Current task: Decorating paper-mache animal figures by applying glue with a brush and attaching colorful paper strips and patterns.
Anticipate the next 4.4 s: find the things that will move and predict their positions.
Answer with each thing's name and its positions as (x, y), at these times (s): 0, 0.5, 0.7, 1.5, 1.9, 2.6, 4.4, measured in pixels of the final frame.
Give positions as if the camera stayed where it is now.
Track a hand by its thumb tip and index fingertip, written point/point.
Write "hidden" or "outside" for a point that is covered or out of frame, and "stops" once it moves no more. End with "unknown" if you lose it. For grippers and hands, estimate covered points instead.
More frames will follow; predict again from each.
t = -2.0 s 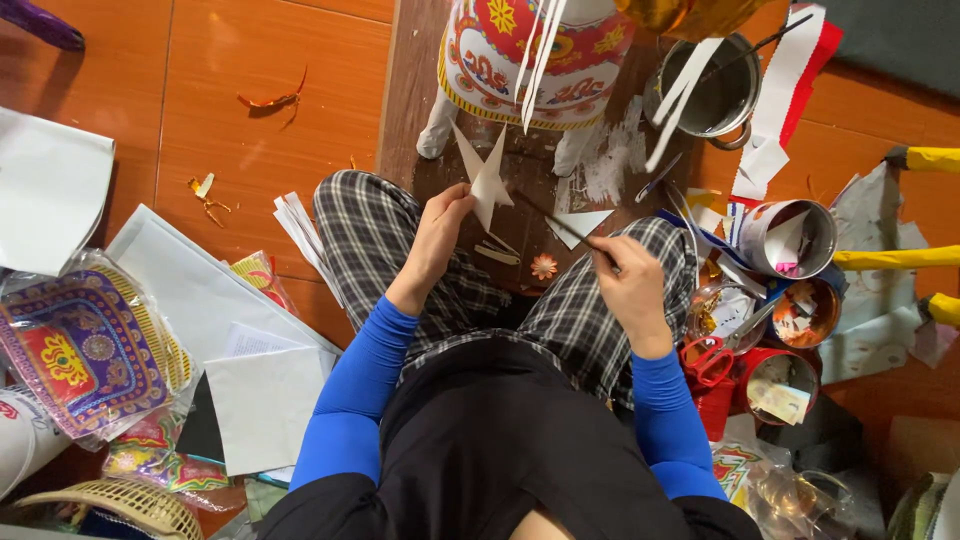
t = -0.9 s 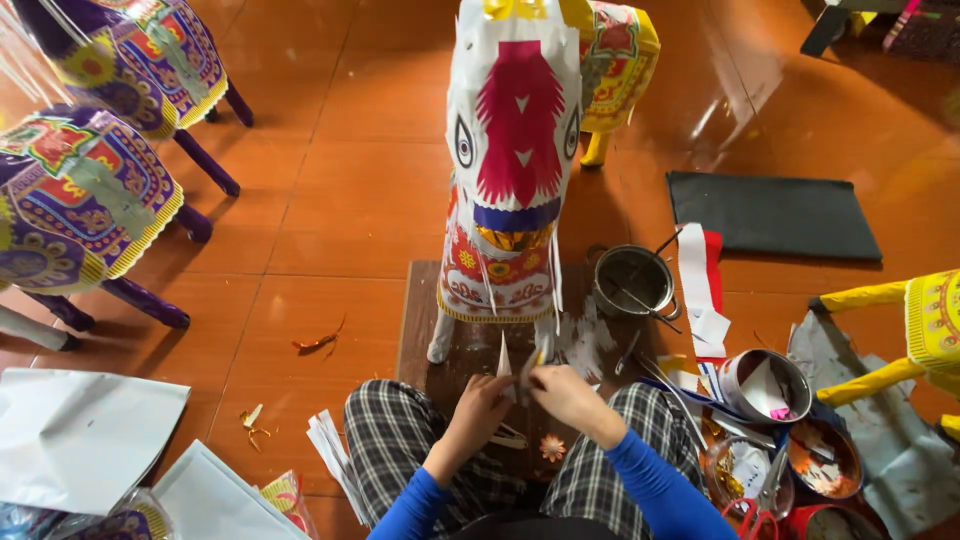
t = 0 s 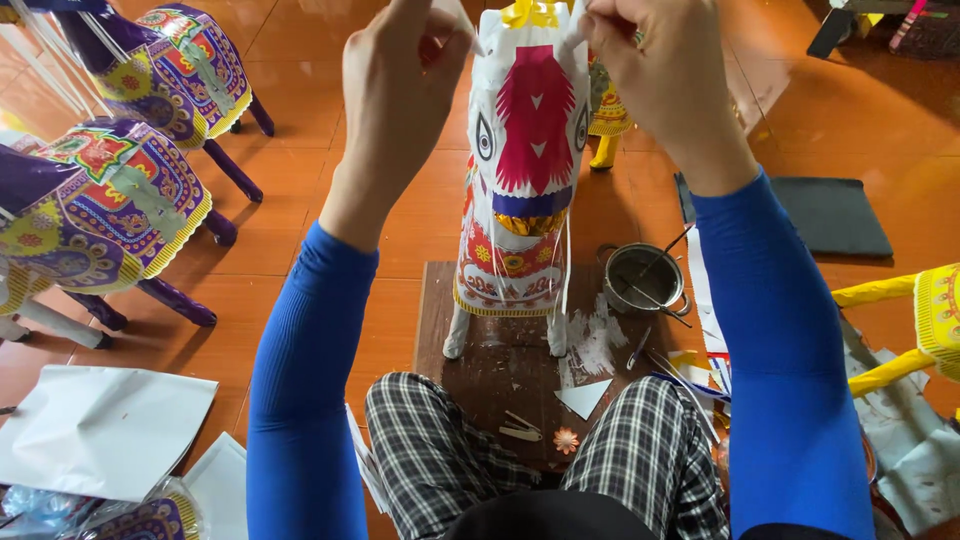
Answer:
left hand: (462, 37)/(462, 9) (481, 33)/(493, 6) (474, 65)/outside (454, 90)/(512, 10) (463, 101)/(517, 25) (489, 74)/outside unknown
right hand: (578, 20)/(586, 36) (600, 64)/(575, 52) (595, 81)/(567, 37) (587, 94)/(567, 52) (592, 103)/(565, 78) (600, 93)/(562, 65) (647, 99)/(653, 117)

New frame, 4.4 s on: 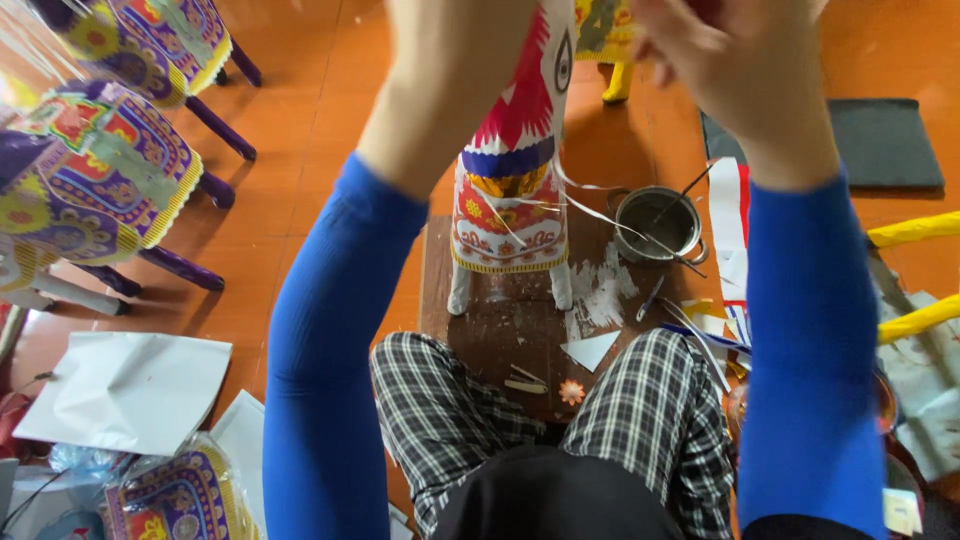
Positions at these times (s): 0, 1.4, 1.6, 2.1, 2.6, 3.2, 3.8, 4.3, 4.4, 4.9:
thin dark glue brush: (674, 253) (674, 253) (674, 253) (674, 253) (674, 253) (675, 245) (651, 286) (587, 351) (562, 361) (553, 365)
small orange paper flower: (571, 391) (571, 391) (571, 391) (571, 391) (567, 349) (531, 349) (525, 339) (519, 327) stops
right hand: (636, 6)/(645, 29) (583, 394)/(584, 396) (583, 378)/(584, 381) (589, 368)/(585, 369) (572, 387)/(564, 357) (686, 270)/(679, 253) (654, 308)/(643, 306) (630, 403)/(625, 392) (615, 411)/(607, 405) (600, 407)/(595, 402)

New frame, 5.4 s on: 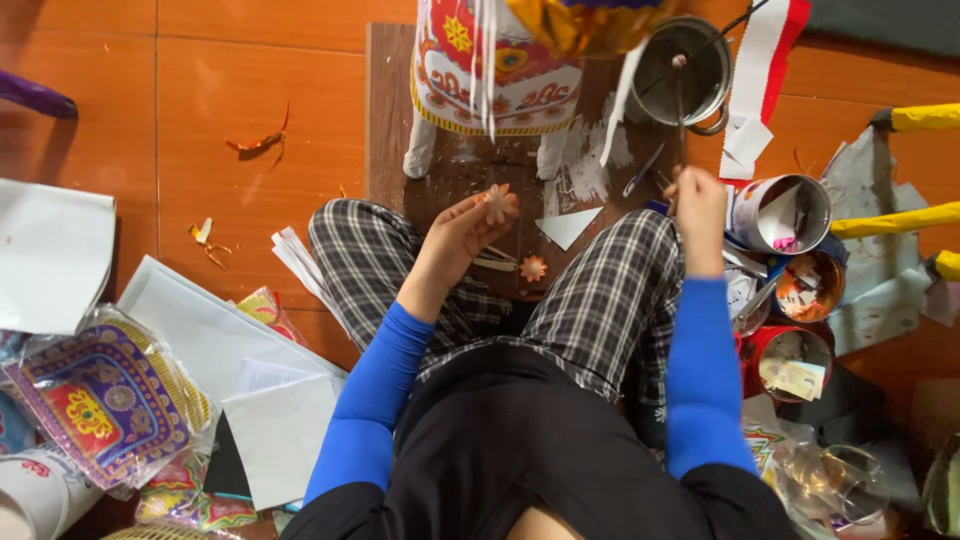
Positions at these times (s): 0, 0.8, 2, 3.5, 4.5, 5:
small orange paper flower: (498, 204) (563, 237) hidden hidden outside hidden
white paper horse with red face: (502, 67) (502, 67) (502, 67) (502, 67) outside outside
left hand: (482, 199)/(499, 194) (542, 202)/(571, 190) unknown
right hand: (682, 173)/(670, 171) (589, 243)/(568, 249) unknown

